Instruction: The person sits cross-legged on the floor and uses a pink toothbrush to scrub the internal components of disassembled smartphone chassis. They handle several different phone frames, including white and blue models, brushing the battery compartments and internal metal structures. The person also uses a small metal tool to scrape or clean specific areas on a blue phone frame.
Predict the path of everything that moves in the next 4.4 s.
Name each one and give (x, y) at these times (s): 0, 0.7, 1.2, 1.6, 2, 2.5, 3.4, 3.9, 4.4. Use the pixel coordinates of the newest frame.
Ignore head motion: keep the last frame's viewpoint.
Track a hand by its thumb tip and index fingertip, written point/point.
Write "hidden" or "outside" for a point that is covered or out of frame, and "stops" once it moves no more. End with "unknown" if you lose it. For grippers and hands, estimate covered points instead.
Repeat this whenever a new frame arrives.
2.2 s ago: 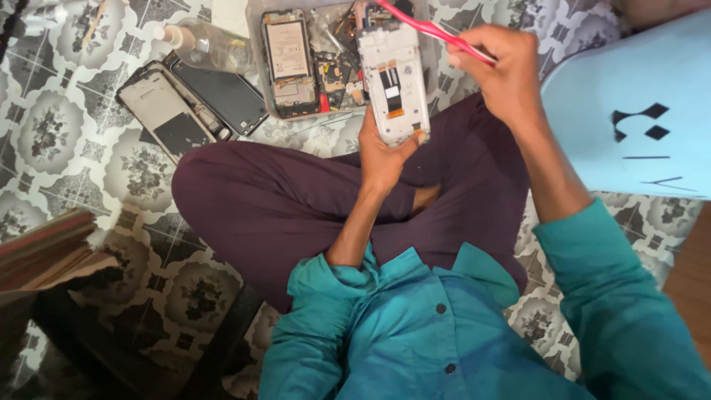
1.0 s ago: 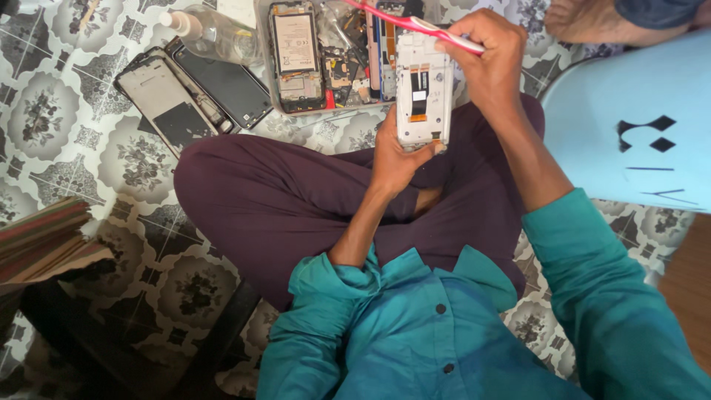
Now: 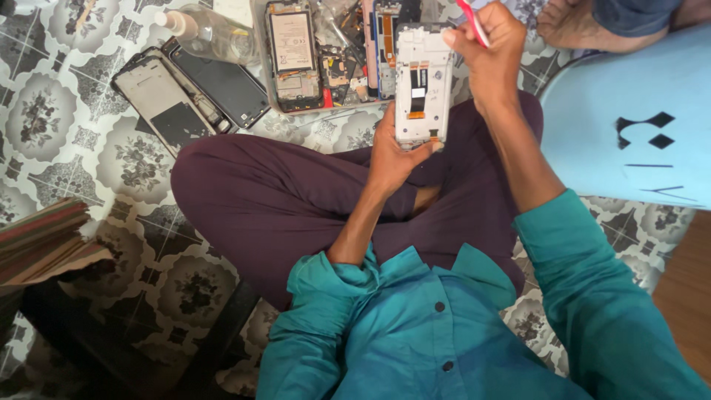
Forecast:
pink toothbrush: (469, 13) (503, 8) (465, 36) (458, 28) (459, 32) (474, 30) (476, 28) (486, 52) (469, 55)
white phone chassis with black rim: (424, 87) (413, 96) (418, 97) (419, 94) (419, 99) (428, 92) (425, 93) (149, 103) (136, 123)
left hand: (438, 142)/(423, 105) (431, 134)/(417, 110) (435, 136)/(421, 110) (433, 135)/(417, 106) (425, 120)/(417, 109) (441, 150)/(426, 108) (431, 150)/(416, 102) (222, 168)/(165, 128) (179, 147)/(151, 139)
right hand: (445, 33)/(470, 37) (500, 22)/(476, 51) (439, 78)/(446, 63) (442, 58)/(442, 60) (441, 62)/(442, 63) (452, 58)/(452, 59) (453, 54)/(457, 56) (468, 79)/(458, 80) (454, 88)/(449, 82)

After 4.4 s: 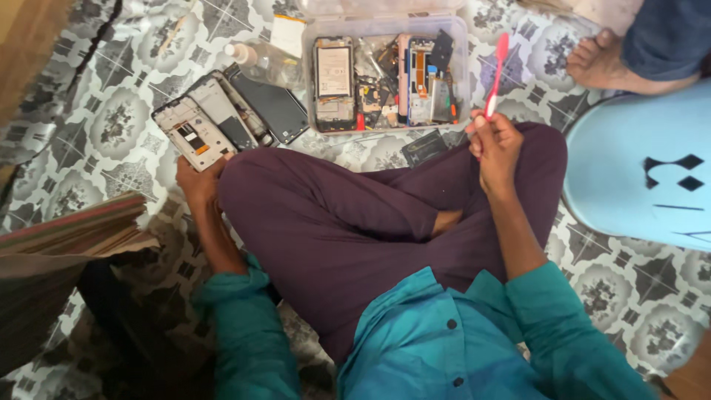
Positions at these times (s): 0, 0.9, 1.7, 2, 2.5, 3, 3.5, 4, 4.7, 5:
pink toothbrush: (494, 91) (486, 93) (481, 90) (481, 89) (473, 94) (442, 104) (443, 114) (467, 118) (464, 146) (436, 150)
white phone chassis with black rim: (193, 134) (172, 151) stops
phone frame with long orange flex cable: (421, 76) (421, 76) (432, 70) (420, 58) (418, 95) (422, 125) (420, 117) (413, 126) (403, 139) (406, 141)
blue phone back cover: (409, 80) (409, 80) (419, 62) (408, 49) (397, 95) (403, 132) (399, 124) (400, 82) (390, 70) (390, 70)
left hand: (226, 157)/(204, 149) (420, 93)/(405, 81) (423, 89)/(409, 80) (410, 63)/(399, 64) (404, 95)/(404, 74) (388, 110)/(428, 110) (406, 108)/(415, 104) (385, 74)/(375, 62) (366, 128)/(418, 115) (371, 130)/(414, 115)
right hand: (479, 120)/(475, 114) (477, 119)/(472, 115) (473, 116)/(467, 114) (474, 117)/(469, 113) (461, 125)/(462, 113) (444, 136)/(441, 131) (435, 154)/(445, 137) (465, 136)/(478, 134) (468, 170)/(470, 167) (453, 171)/(449, 164)

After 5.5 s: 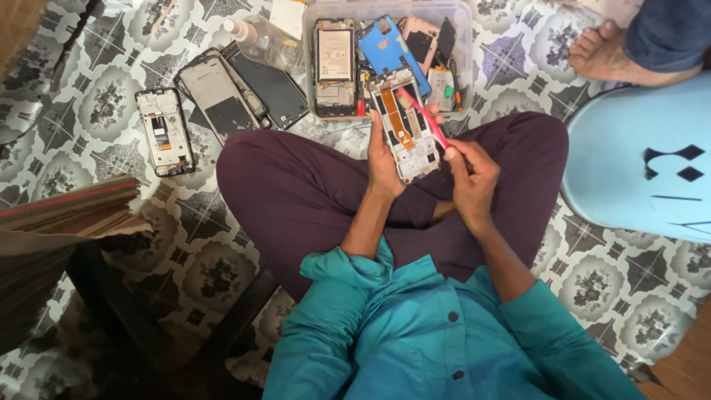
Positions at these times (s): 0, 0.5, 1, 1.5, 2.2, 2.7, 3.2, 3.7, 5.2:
pink toothbrush: (433, 128) (417, 143) (415, 127) (422, 124) (424, 131) (419, 141) (416, 149) (461, 111) (489, 108)
phone frame with long orange flex cable: (404, 126) (405, 126) (409, 129) (413, 130) (413, 129) (415, 130) (409, 128) (422, 136) (432, 142)
left hand: (371, 114)/(416, 99) (370, 114)/(425, 107) (376, 120)/(426, 114) (383, 118)/(434, 118) (379, 119)/(432, 116) (381, 119)/(431, 117) (375, 117)/(431, 112) (389, 115)/(443, 117) (404, 116)/(453, 130)
right hand: (448, 150)/(447, 141) (449, 158)/(447, 157) (443, 151)/(442, 152) (446, 146)/(447, 143) (449, 148)/(451, 150) (449, 157)/(447, 160) (446, 166)/(446, 165) (488, 130)/(489, 126) (505, 118)/(507, 108)

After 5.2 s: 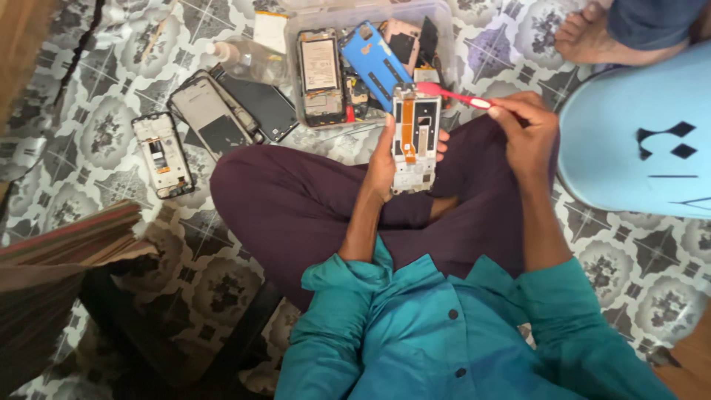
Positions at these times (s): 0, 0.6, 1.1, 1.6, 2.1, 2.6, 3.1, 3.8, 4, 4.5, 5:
pink toothbrush: (469, 100) (432, 130) (428, 130) (425, 151) (434, 156) (433, 161) (434, 167) (410, 182) (403, 186) (429, 166) (422, 143)
phone frame with long orange flex cable: (416, 140) (407, 131) (397, 125) (390, 121) (378, 126) (360, 117) (355, 119) (355, 121) (358, 122) (359, 120) (374, 126)
left hand: (385, 116)/(436, 126) (371, 115)/(422, 119) (365, 113)/(418, 115) (351, 112)/(408, 104) (336, 119)/(392, 105) (322, 119)/(376, 98) (316, 124)/(360, 95) (315, 130)/(356, 99) (316, 129)/(359, 96) (319, 126)/(367, 94) (333, 122)/(389, 103)
right hand: (486, 109)/(487, 98) (455, 144)/(456, 135) (440, 158)/(440, 159) (442, 173)/(442, 174) (444, 177)/(445, 176) (447, 182)/(446, 178) (450, 185)/(450, 183) (436, 187)/(434, 188) (433, 190)/(430, 194) (446, 178)/(447, 175) (439, 159)/(441, 159)

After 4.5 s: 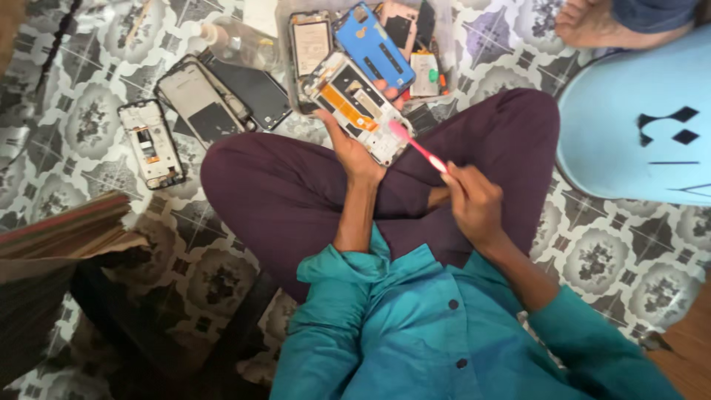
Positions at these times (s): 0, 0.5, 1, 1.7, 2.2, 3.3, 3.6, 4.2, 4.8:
pink toothbrush: (430, 157) (424, 133) (423, 115) (409, 124) (396, 131) (415, 122) (428, 105) (401, 153) (406, 166)
phone frame with long orange flex cable: (359, 109) (374, 115) (393, 120) (391, 117) (393, 115) (395, 118) (396, 119) (389, 114) (385, 117)
left hand: (318, 114)/(367, 82) (332, 111)/(390, 91) (355, 112)/(409, 98) (358, 115)/(409, 100) (359, 115)/(408, 100) (360, 115)/(407, 102) (361, 112)/(411, 102) (348, 112)/(406, 92) (331, 121)/(396, 94)
right hand: (448, 169)/(449, 166) (441, 149)/(443, 150) (442, 139)/(443, 135) (430, 145)/(430, 144) (422, 148)/(423, 152) (435, 141)/(435, 141) (439, 146)/(437, 144) (422, 165)/(424, 165) (425, 183)/(426, 176)

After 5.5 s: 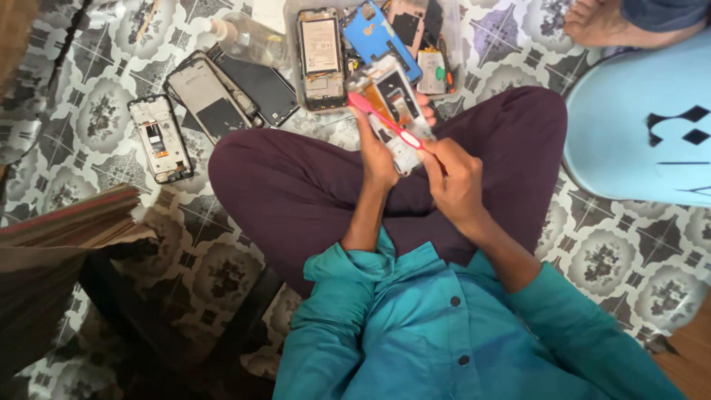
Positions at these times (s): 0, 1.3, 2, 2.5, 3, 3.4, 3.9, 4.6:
pink toothbrush: (400, 131) (411, 178) (432, 156) (431, 167) (443, 171) (431, 185) (439, 179) (439, 139)
phone frame with long orange flex cable: (391, 114) (373, 111) (386, 110) (381, 113) (375, 109) (366, 114) (369, 112) (393, 119)
left hand: (349, 106)/(412, 93) (328, 117)/(382, 88) (339, 110)/(400, 87) (335, 112)/(395, 90) (330, 111)/(390, 90) (320, 121)/(371, 88) (322, 117)/(373, 86) (352, 113)/(413, 97)
right hand: (424, 157)/(426, 155) (437, 187)/(437, 187) (444, 178)/(442, 179) (442, 187)/(440, 190) (454, 197)/(452, 198) (452, 194)/(452, 192) (456, 193)/(458, 189) (454, 161)/(457, 158)

